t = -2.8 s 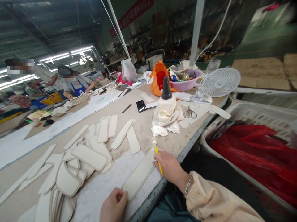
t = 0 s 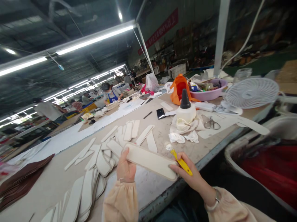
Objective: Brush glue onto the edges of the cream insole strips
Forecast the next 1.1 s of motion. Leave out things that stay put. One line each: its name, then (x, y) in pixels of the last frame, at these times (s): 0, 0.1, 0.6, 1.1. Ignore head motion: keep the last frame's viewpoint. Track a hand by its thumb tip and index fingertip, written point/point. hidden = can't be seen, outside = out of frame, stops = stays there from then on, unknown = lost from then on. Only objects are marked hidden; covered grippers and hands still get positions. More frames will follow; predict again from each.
left hand: (129, 148)/(128, 144) (131, 149)/(130, 145) (131, 150)/(131, 148) (138, 156)/(137, 152)

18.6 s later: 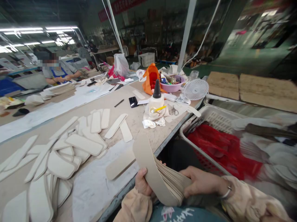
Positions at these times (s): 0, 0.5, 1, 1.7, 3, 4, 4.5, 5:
thick stack of beige insole strips: (160, 179) (130, 191) (94, 206) (104, 167) (121, 141) (123, 153) (129, 156) (129, 156)
few beige insole strips: hidden (176, 172) (128, 136) stops
right hand: (188, 201)/(177, 190) (174, 176)/(171, 175) (131, 135)/(129, 139) (124, 182)/(119, 164) (142, 136)/(135, 132) (142, 148)/(134, 148) (145, 155)/(137, 153) (149, 161)/(136, 151)

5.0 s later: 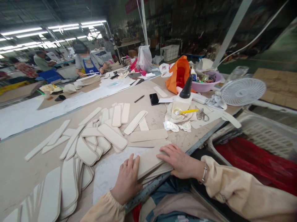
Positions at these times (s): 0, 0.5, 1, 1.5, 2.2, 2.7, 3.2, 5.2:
few beige insole strips: (148, 138) (148, 138) (145, 137) (144, 139) (143, 136) (151, 143) (145, 158) hidden
left hand: (138, 184)/(139, 158) (139, 183)/(141, 162) (138, 179)/(140, 161) (139, 179)/(138, 157) (141, 181)/(136, 153) (137, 183)/(121, 159) (122, 175)/(115, 164) unknown
right hand: (171, 171)/(158, 157) (170, 166)/(151, 152) (154, 143)/(149, 130) (150, 144)/(148, 131) (152, 134)/(153, 134) (154, 140)/(147, 139) (151, 146)/(147, 139) (277, 172)/(280, 171)

